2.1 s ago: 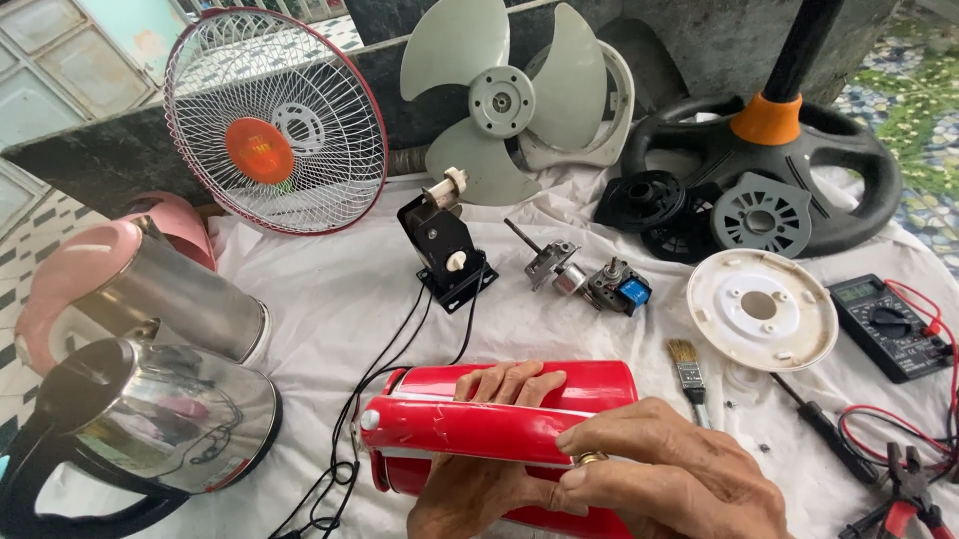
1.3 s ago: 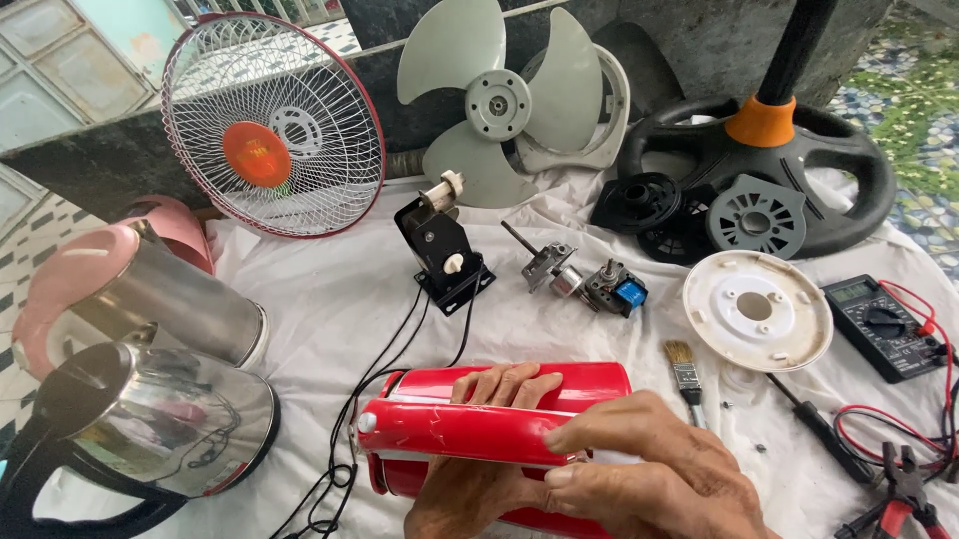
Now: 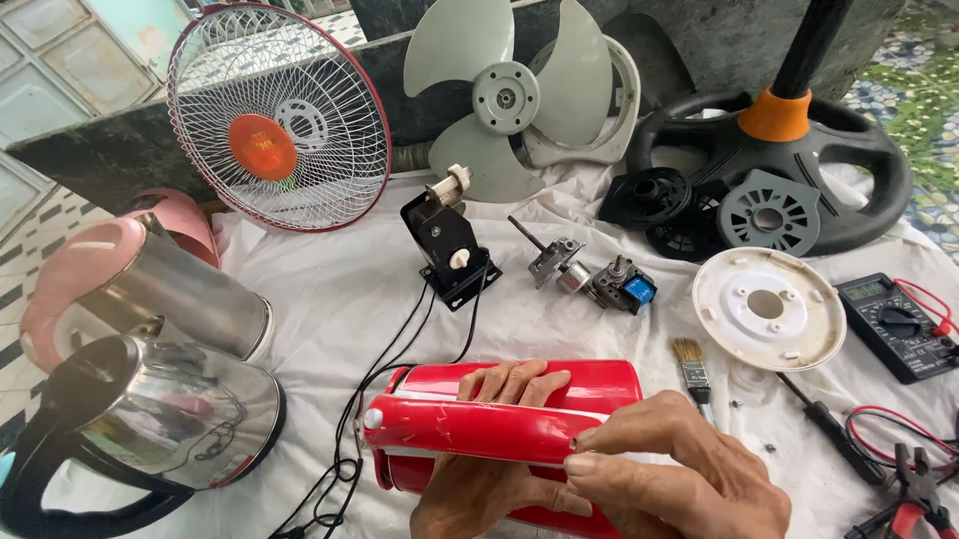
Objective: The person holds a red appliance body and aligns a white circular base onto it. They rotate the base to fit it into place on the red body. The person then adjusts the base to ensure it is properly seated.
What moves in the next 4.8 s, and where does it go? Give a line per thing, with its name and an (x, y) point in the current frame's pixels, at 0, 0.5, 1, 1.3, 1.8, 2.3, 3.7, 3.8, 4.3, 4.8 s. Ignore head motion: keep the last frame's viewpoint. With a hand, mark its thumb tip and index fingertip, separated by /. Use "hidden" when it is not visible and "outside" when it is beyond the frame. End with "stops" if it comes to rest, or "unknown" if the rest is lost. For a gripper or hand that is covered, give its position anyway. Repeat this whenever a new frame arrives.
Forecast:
small brass-capped tester screwdriver: hidden (590, 460) (596, 456) (594, 470) hidden hidden hidden hidden hidden (611, 494)
left hand: (601, 491)/(562, 377) (594, 481)/(566, 377) (593, 469)/(564, 374) (592, 470)/(565, 378) (596, 504)/(565, 381) (591, 494)/(559, 378) (599, 500)/(567, 378) (598, 502)/(567, 378) (601, 487)/(574, 375) (603, 499)/(576, 381)
right hand: (592, 484)/(578, 462) (574, 527)/(567, 469) (591, 515)/(568, 477) (580, 531)/(562, 498) (593, 477)/(590, 461) (595, 500)/(585, 467) (596, 480)/(570, 466) (595, 482)/(571, 463) (596, 517)/(562, 480) (599, 484)/(583, 470)

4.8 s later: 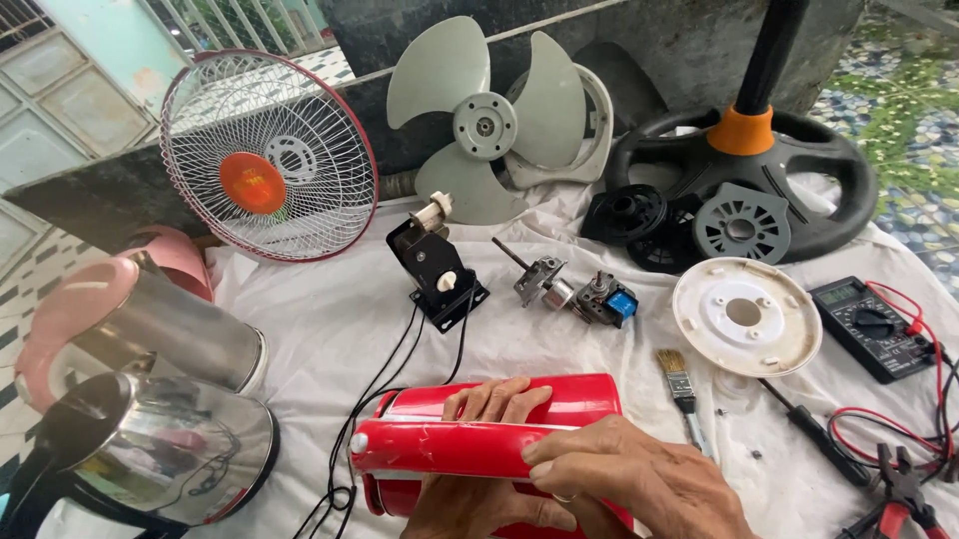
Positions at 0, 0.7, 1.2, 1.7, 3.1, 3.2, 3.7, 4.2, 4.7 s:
small brass-capped tester screwdriver: (565, 496) hidden hidden (583, 492) hidden hidden (586, 495) hidden hidden
left hand: (581, 507)/(552, 393) (565, 456)/(546, 392) (562, 449)/(542, 387) (569, 475)/(544, 393) (575, 477)/(540, 390) (574, 490)/(541, 390) (579, 475)/(542, 390) stops
right hand: (554, 487)/(539, 475) (553, 515)/(524, 482) (548, 503)/(539, 470) (580, 510)/(552, 463) (582, 518)/(564, 481) (570, 490)/(570, 461) (567, 520)/(558, 467) (547, 524)/(553, 488) (575, 527)/(565, 473)

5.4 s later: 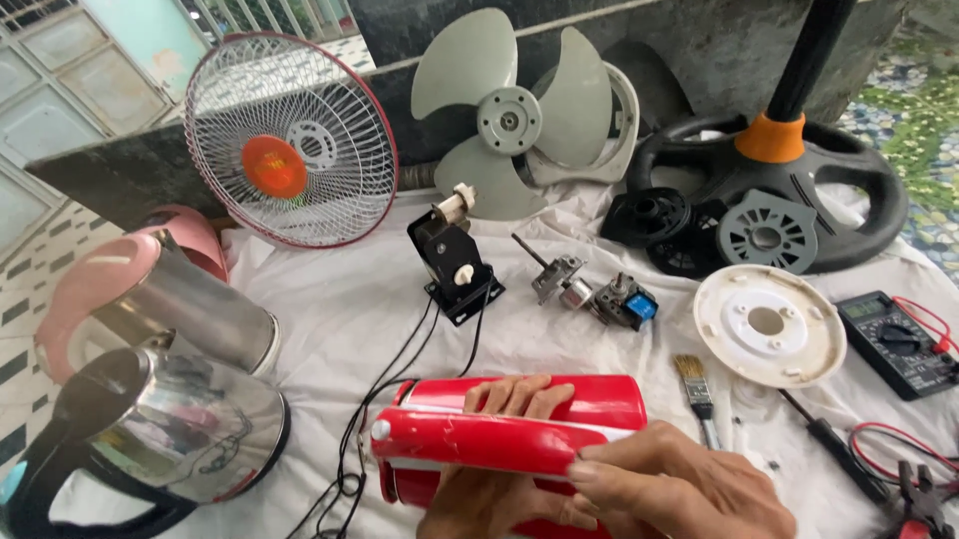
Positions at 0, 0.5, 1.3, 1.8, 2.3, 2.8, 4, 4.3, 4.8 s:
left hand: (600, 508)/(570, 392) (594, 513)/(565, 392) (602, 519)/(567, 392) (597, 480)/(567, 388) (593, 473)/(568, 388) (601, 502)/(566, 388) (604, 507)/(573, 390) (602, 502)/(573, 391) (602, 490)/(568, 390)
right hand: (580, 499)/(574, 479) (577, 501)/(582, 475) (600, 509)/(577, 483) (583, 526)/(579, 476) (564, 502)/(570, 474) (598, 510)/(561, 490) (597, 495)/(578, 480) (571, 499)/(569, 477) (580, 487)/(589, 463)

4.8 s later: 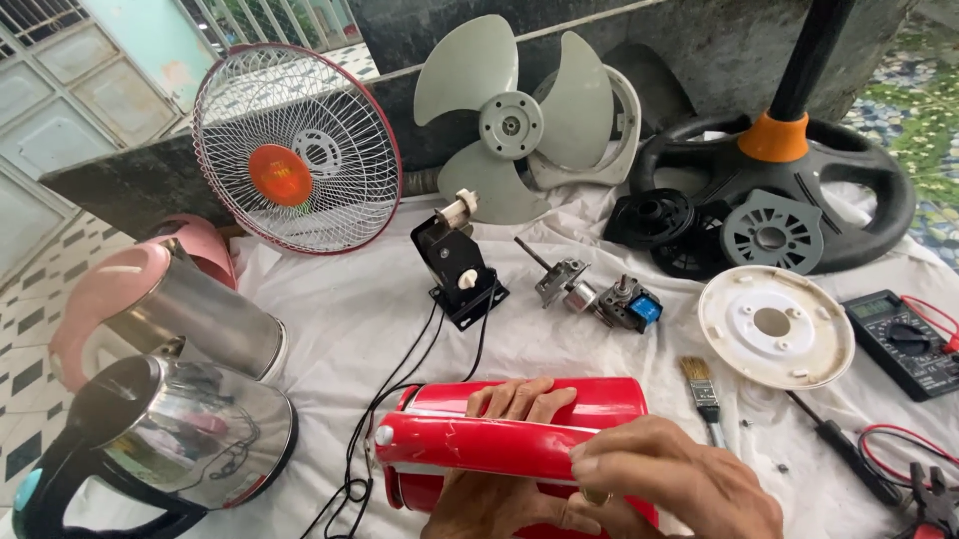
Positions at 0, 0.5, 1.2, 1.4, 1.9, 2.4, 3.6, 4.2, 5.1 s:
red electric kettle body: (514, 454) (512, 455) (510, 454) (511, 456) (513, 456) (517, 454) (534, 449) (526, 469) (556, 477)
small brass-capped tester screwdriver: (596, 497) (599, 503) (603, 512) (609, 514) (627, 521) (720, 527) hidden hidden hidden
left hand: (604, 494)/(569, 394) (587, 474)/(565, 392) (604, 499)/(568, 397) (601, 506)/(572, 399) (605, 516)/(571, 398) (603, 525)/(577, 394) (527, 500)/(491, 372) outside/(488, 394) outside/(536, 411)
right hand: (577, 491)/(585, 467) (550, 538)/(544, 501) (588, 498)/(578, 485) (602, 521)/(580, 488) (613, 520)/(593, 498) outside/(715, 511) (639, 398)/(642, 376) (591, 428)/(614, 408) (647, 433)/(626, 408)

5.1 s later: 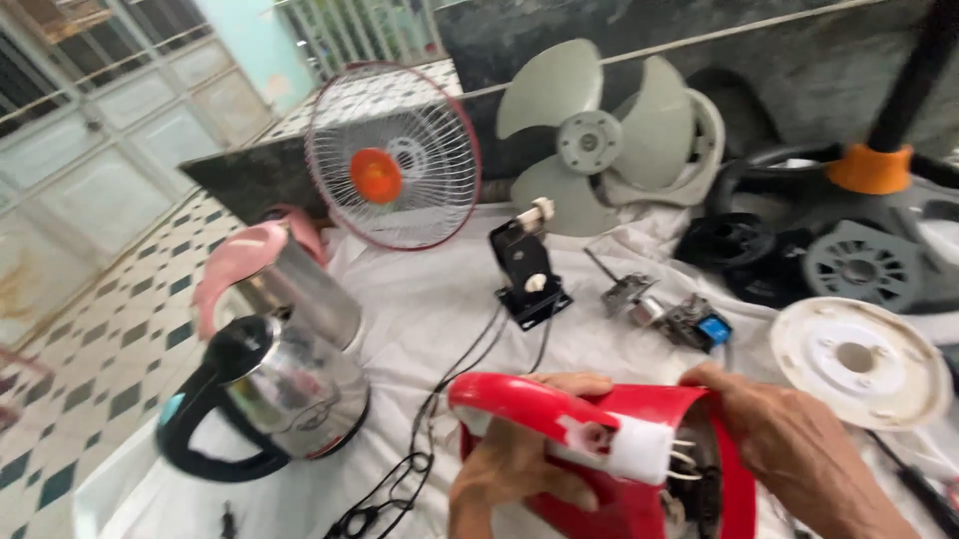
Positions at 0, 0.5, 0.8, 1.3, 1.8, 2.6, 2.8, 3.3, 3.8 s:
red electric kettle body: (614, 457) (680, 485) (733, 526) (663, 461) (632, 434) (618, 447) (623, 452) (611, 430) (603, 413)
left hand: (596, 510)/(603, 392) (540, 497)/(586, 420) outside/(635, 412) (526, 440)/(555, 353) (524, 412)/(537, 409) (510, 528)/(535, 364) (522, 536)/(535, 361) (530, 466)/(534, 335) (525, 442)/(538, 324)
right hand: (705, 436)/(686, 410) (899, 488)/(863, 416) (908, 414)/(720, 360) (762, 404)/(728, 349) (727, 384)/(687, 330) (692, 388)/(651, 347) (689, 388)/(650, 348) (748, 480)/(725, 439) (743, 473)/(751, 438)

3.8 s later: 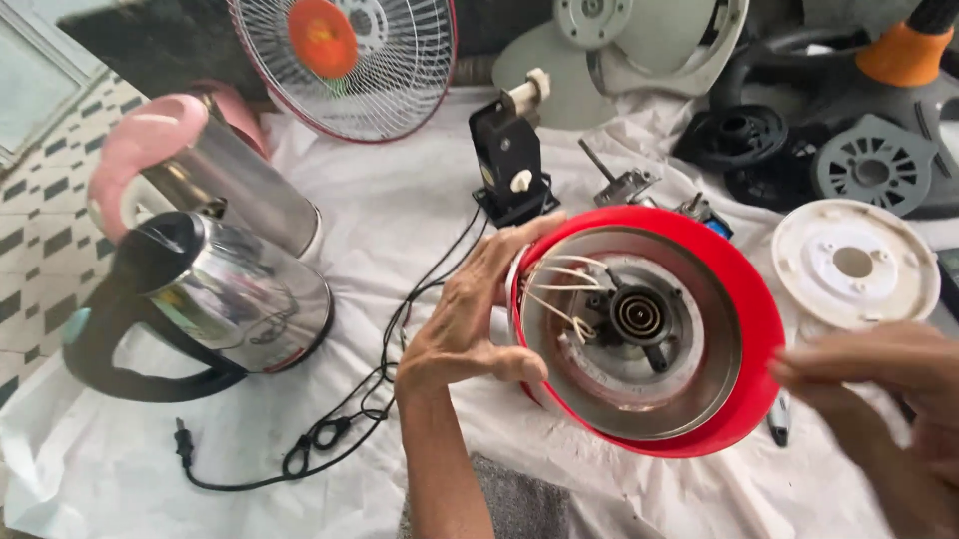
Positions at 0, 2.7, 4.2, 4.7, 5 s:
red electric kettle body: (644, 332) (645, 324) (681, 309) (668, 306) (679, 314)
white circular base plate: (856, 265) (856, 265) (861, 269) (927, 208) (869, 240)
left hand: (544, 370)/(555, 220) (577, 322)/(562, 204) (613, 347)/(565, 211) (615, 334)/(563, 214) (612, 346)/(569, 210)
right hand: (794, 395)/(811, 357) outside (798, 308)/(803, 301) outside outside

